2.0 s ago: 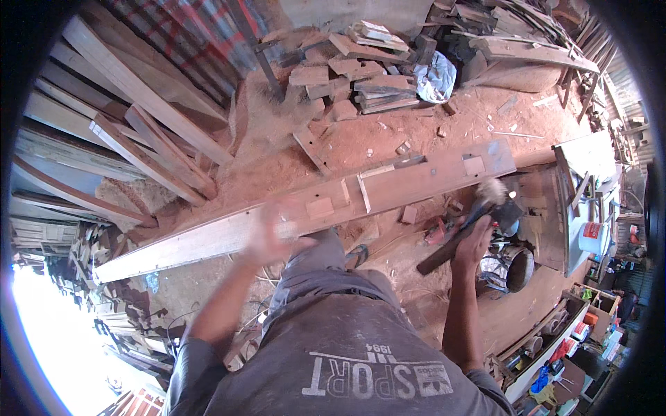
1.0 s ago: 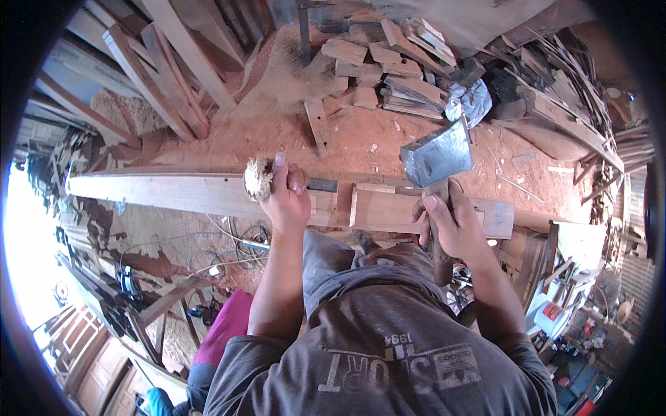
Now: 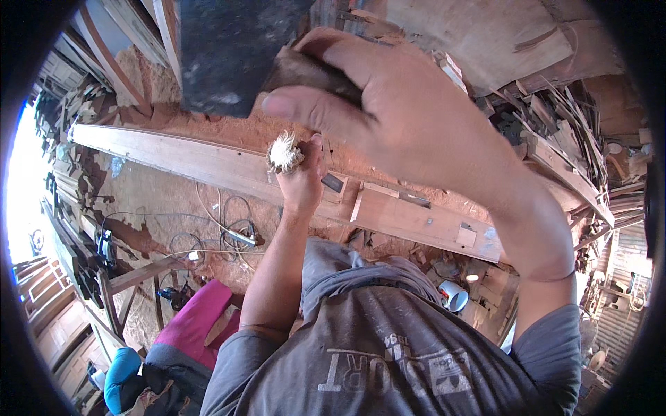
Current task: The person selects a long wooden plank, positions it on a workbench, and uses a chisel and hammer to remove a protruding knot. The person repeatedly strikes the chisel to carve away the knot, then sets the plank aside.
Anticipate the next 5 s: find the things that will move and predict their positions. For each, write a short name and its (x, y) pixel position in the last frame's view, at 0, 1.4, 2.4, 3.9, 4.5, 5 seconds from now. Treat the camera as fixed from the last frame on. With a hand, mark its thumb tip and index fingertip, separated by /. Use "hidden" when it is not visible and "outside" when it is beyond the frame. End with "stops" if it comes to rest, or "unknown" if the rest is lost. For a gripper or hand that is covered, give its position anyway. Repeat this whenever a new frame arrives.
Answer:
hatchet with dark steel head and wooden handle: (276, 62) (428, 105) (557, 224) (476, 229) (484, 192) (459, 173)
chisel with frayed wooden handle: (296, 160) (329, 160) (417, 199) (408, 226) (347, 142) (367, 120)
left hand: (313, 148)/(306, 139) (352, 163)/(348, 145) (427, 204)/(424, 191) (417, 228)/(418, 211) (381, 130)/(369, 135) (394, 110)/(392, 116)
right hand: (282, 114)/(312, 80) (410, 130)/(415, 133) (540, 225)/(523, 218) (456, 240)/(454, 244) (474, 199)/(462, 213) (450, 177)/(441, 196)

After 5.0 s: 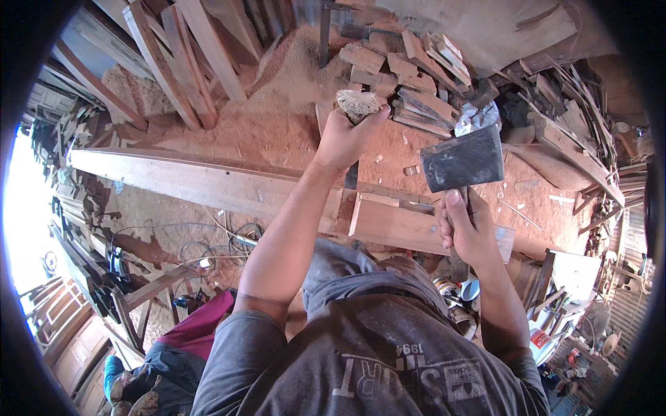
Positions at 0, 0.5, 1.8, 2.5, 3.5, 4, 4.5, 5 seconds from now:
hatchet with dark steel head and wooden handle: (463, 182) (473, 133) (430, 49) (405, 115) (396, 91) (402, 102) (413, 106) (440, 93)
chisel with frayed wooden handle: (356, 125) (358, 123) (353, 153) (355, 160) (355, 142) (362, 150) (356, 164) (343, 115)
left hand: (385, 111)/(384, 117) (385, 113)/(378, 121) (377, 139)/(369, 146) (379, 154)/(371, 157) (380, 128)/(375, 130) (381, 142)/(373, 145) (378, 155)/(370, 159) (370, 102)/(366, 106)
right hand: (453, 188)/(444, 206) (472, 134)/(458, 156) (411, 65)/(419, 89) (394, 113)/(405, 130) (389, 94)/(403, 95) (390, 97)/(402, 110) (397, 118)/(405, 130) (426, 92)/(431, 118)

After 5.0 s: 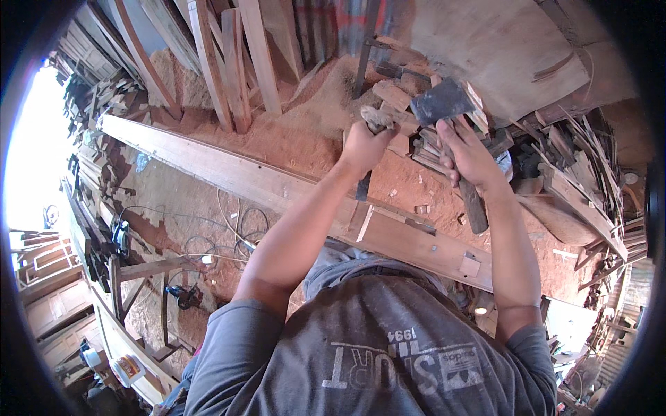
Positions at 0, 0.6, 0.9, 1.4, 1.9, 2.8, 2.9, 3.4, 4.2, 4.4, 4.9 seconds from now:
hatchet with dark steel head and wooden handle: (452, 127) (433, 147) (473, 193) (532, 273) (477, 262) (219, 184) (202, 197) (115, 192) (97, 168) (93, 172) (87, 184)
chisel with frayed wooden handle: (371, 137) (382, 164) (374, 196) (383, 255) (419, 299) (55, 250) (66, 236) (106, 226) (94, 177) (90, 182) (84, 193)
left hand: (396, 130)/(391, 134) (398, 161)/(392, 163) (371, 205)/(366, 192) (351, 268)/(361, 232) (409, 291)/(405, 280) (79, 231)/(78, 223) (106, 203)/(105, 203) (125, 212)/(137, 208) (110, 200)/(116, 207) (109, 214)/(114, 222) (101, 222)/(104, 229)
right hand: (441, 124)/(443, 148) (416, 138)/(425, 159) (456, 185)/(450, 205) (523, 271)/(510, 280) (453, 276)/(452, 276) (256, 228)/(273, 224) (231, 221)/(247, 213) (144, 210)/(145, 193) (112, 175)/(116, 168) (107, 178)/(109, 173) (99, 190)/(99, 186)

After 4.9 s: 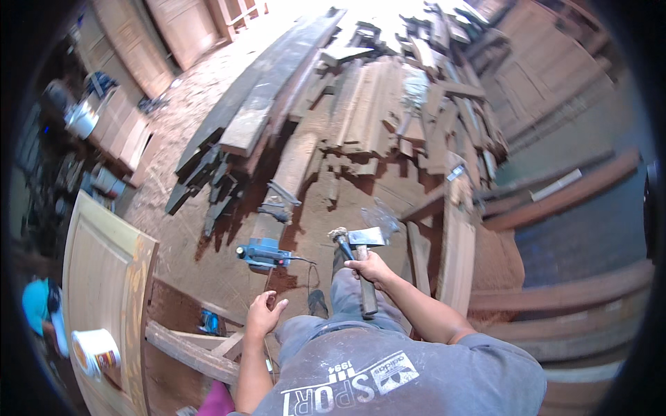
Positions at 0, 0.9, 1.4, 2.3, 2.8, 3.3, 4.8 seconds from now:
hatchet with dark steel head and wooden handle: (364, 254) (295, 173) (300, 172) (300, 172) (300, 172) (300, 172) hidden
chisel with frayed wooden handle: (343, 245) (282, 173) (287, 177) (287, 177) (287, 177) (287, 177) hidden
left hand: (286, 303)/(273, 294) (295, 330)/(296, 337) (277, 310)/(279, 314) (312, 300)/(304, 296) (394, 372)/(402, 360) (409, 406)/(437, 406) outside
right hand: (347, 263)/(355, 264) (296, 189)/(300, 181) (332, 219)/(335, 215) (410, 345)/(406, 351) outside outside outside/(323, 414)

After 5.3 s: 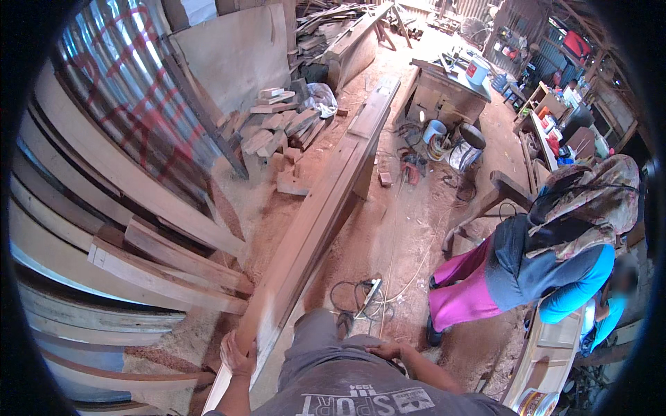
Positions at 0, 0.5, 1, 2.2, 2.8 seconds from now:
long wooden plank with notches: (295, 255) (295, 255) (295, 255) (295, 255) (286, 324)
left hand: (257, 344)/(234, 331) (269, 300)/(248, 293) (271, 309)/(252, 301) (268, 303)/(246, 291) (257, 390)/(226, 366)
right hand: (365, 349)/(364, 350) (391, 328)/(391, 332) (405, 309)/(404, 309) (369, 320)/(367, 318) (302, 249)/(320, 235)

